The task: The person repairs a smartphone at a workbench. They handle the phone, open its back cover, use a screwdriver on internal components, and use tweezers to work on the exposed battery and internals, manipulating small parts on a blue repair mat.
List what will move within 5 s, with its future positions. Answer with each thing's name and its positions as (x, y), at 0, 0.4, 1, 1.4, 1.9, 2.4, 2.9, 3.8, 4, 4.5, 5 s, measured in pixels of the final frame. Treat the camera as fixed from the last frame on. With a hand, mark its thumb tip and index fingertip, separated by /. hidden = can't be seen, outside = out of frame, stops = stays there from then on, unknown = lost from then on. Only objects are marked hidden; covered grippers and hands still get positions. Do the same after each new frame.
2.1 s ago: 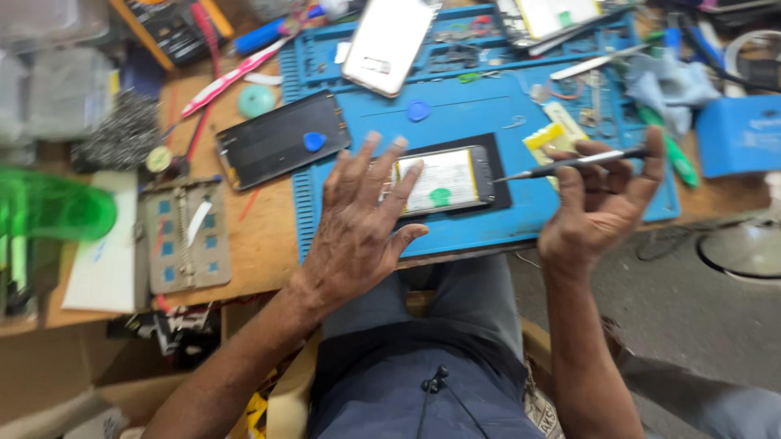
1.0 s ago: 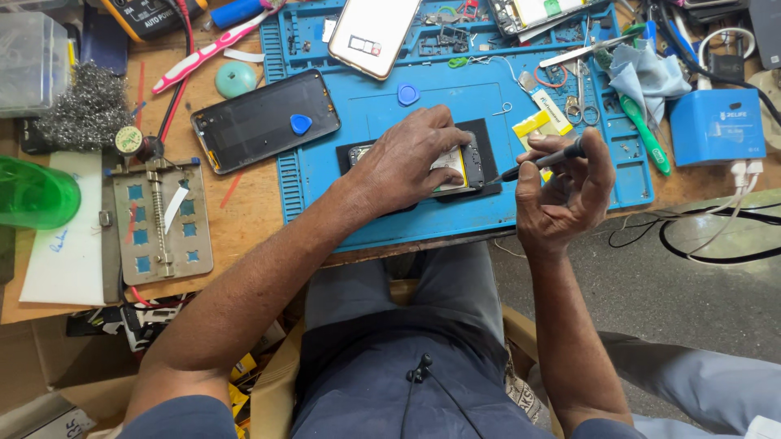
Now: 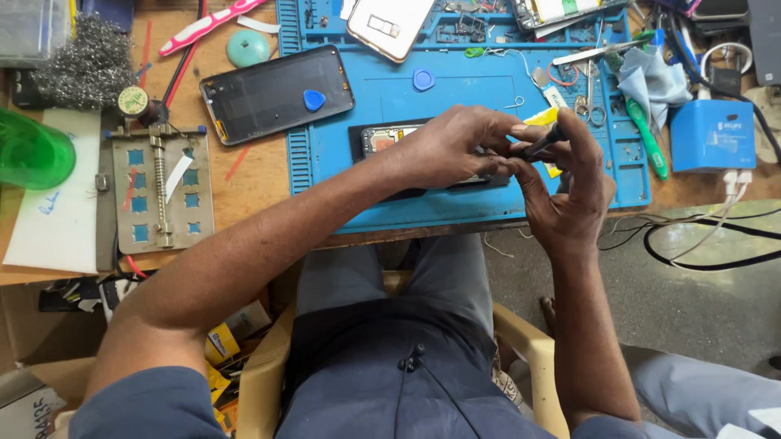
black precision screwdriver: (537, 145) (531, 156) (538, 160) (540, 158) (537, 158) (541, 146) (530, 159) (551, 156) (566, 149) (573, 139) (561, 149)
left hand: (507, 165)/(526, 138) (506, 187)/(512, 147) (507, 187)/(526, 126) (506, 185)/(523, 126) (510, 184)/(529, 131) (505, 176)/(526, 127) (480, 151)/(508, 131) (469, 167)/(481, 163) (477, 179)/(483, 171) (314, 93)/(310, 82) (456, 199)/(468, 132)
right hand: (510, 158)/(567, 117) (512, 166)/(551, 123) (515, 169)/(553, 126) (517, 170)/(553, 118) (517, 173)/(551, 122) (513, 165)/(551, 112) (516, 176)/(554, 122) (522, 170)/(612, 109) (539, 168)/(641, 113) (544, 149)/(585, 136) (546, 150)/(624, 136)

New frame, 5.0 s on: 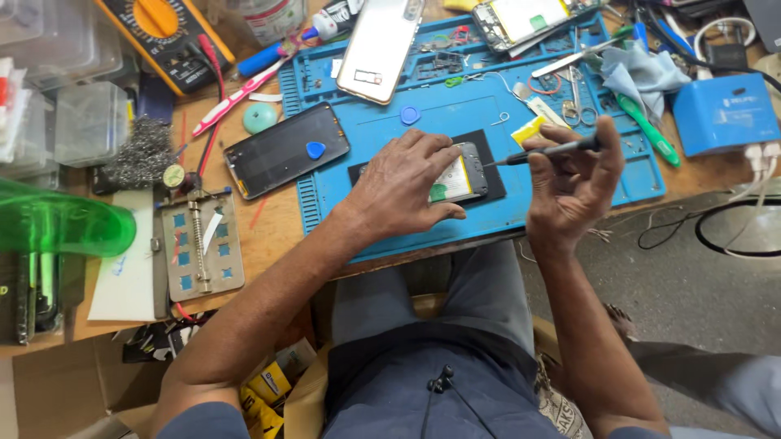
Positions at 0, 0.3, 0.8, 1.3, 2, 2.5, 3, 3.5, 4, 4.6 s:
black precision screwdriver: (549, 150) (539, 153) (531, 156) (507, 149) (527, 143) (520, 133) (506, 134) (498, 139) (517, 136) (552, 140)
left hand: (454, 213)/(455, 149) (453, 211)/(455, 150) (452, 210)/(453, 151) (451, 213)/(452, 153) (514, 169)/(514, 149) (508, 166)/(522, 107) (506, 164)/(517, 105) (504, 169)/(512, 116) (467, 159)/(472, 142) (335, 129)/(335, 134)
right hand: (535, 154)/(608, 127) (523, 158)/(586, 129) (507, 156)/(565, 126) (484, 156)/(511, 101) (509, 155)/(523, 97) (506, 151)/(520, 100) (498, 152)/(512, 104) (486, 155)/(510, 103) (503, 154)/(550, 88) (535, 154)/(556, 138)

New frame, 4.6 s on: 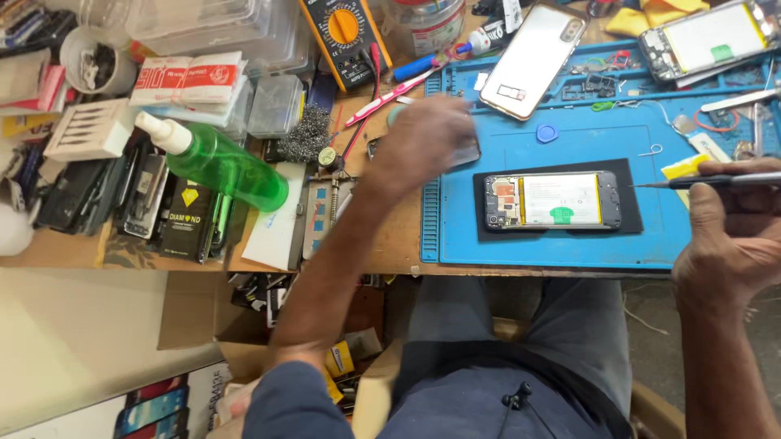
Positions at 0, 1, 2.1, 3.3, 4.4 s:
black precision screwdriver: (720, 182) (682, 168) (667, 149) (662, 151) (683, 155)
left hand: (471, 137)/(470, 142) (590, 221)/(599, 169) (632, 171)/(685, 110) (639, 178)/(668, 120) (595, 175)/(604, 166)
right hand: (692, 195)/(727, 180) (654, 175)/(735, 144) (648, 172)/(690, 118) (646, 155)/(680, 111) (639, 176)/(739, 110)

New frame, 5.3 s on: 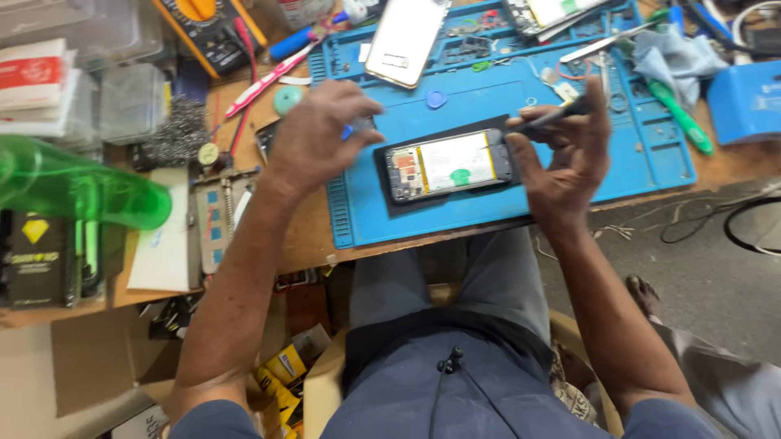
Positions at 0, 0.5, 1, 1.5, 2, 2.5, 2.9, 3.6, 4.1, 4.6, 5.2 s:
black precision screwdriver: (547, 118) (537, 110) (514, 105) (507, 102) (510, 97) (500, 100) (506, 99) (514, 102) (518, 103) (515, 100) (540, 95)
left hand: (385, 146)/(380, 116) (465, 179)/(464, 131) (463, 178)/(461, 128) (463, 182)/(462, 134) (498, 125)/(519, 74) (499, 123)/(512, 49) (511, 134)/(520, 52) (507, 132)/(524, 55) (508, 139)/(516, 76) (502, 134)/(514, 80) (474, 136)/(476, 122)
right hand: (518, 136)/(599, 92) (512, 124)/(575, 83) (488, 118)/(528, 71) (489, 119)/(513, 63) (494, 116)/(506, 68) (490, 121)/(500, 64) (495, 124)/(512, 68) (512, 110)/(518, 65) (498, 118)/(527, 58) (499, 124)/(528, 52) (522, 113)/(592, 41)

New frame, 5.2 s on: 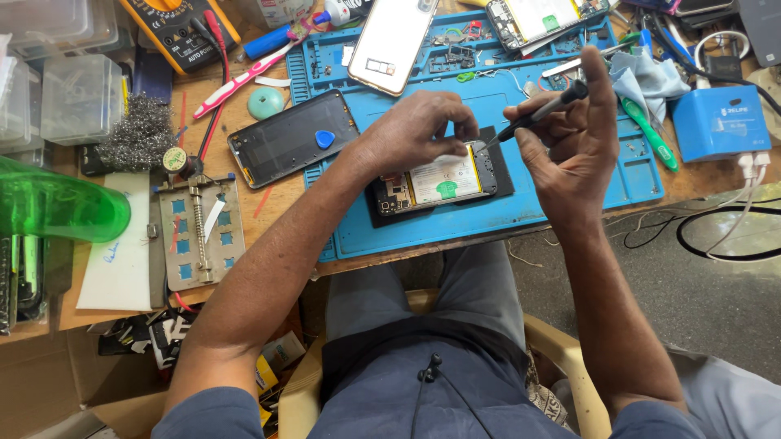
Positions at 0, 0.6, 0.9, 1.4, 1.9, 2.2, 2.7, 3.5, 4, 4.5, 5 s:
black precision screwdriver: (537, 115) (549, 132) (568, 120) (528, 108) (509, 106) (500, 95) (489, 106) (490, 98) (492, 94) (494, 100) (495, 100)
left hand: (466, 151)/(469, 137) (314, 136)/(315, 129) (380, 129)/(385, 107) (468, 177)/(462, 139) (469, 176)/(462, 139) (466, 178)/(459, 141) (463, 181)/(456, 144) (463, 181)/(456, 145) (463, 180)/(457, 145) (417, 124)/(414, 101) (400, 142)/(401, 115)
right hand: (517, 131)/(591, 65) (541, 141)/(552, 128) (543, 122)/(604, 94) (505, 121)/(554, 81) (485, 116)/(520, 75) (479, 118)/(504, 52) (478, 115)/(493, 53) (478, 121)/(491, 55) (486, 112)/(502, 45) (490, 104)/(504, 55) (490, 105)/(503, 61)

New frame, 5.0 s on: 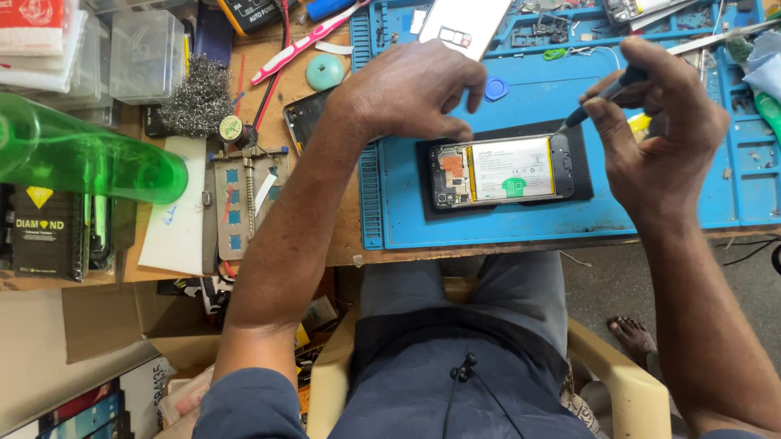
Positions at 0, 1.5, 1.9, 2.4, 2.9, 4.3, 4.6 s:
black precision screwdriver: (600, 98) (655, 100) (629, 111) (624, 114) (639, 103) (656, 119) (639, 113)
left hand: (466, 134)/(471, 103) (550, 144)/(554, 130) (546, 152)/(545, 141) (546, 154)/(545, 142) (544, 152)/(548, 139) (541, 185)/(542, 136) (537, 186)/(543, 140)
right hand: (591, 102)/(626, 49) (621, 119)/(756, 38) (602, 128)/(695, 54) (588, 129)/(668, 54) (598, 124)/(717, 40) (623, 127)/(727, 89) (612, 124)/(703, 82)

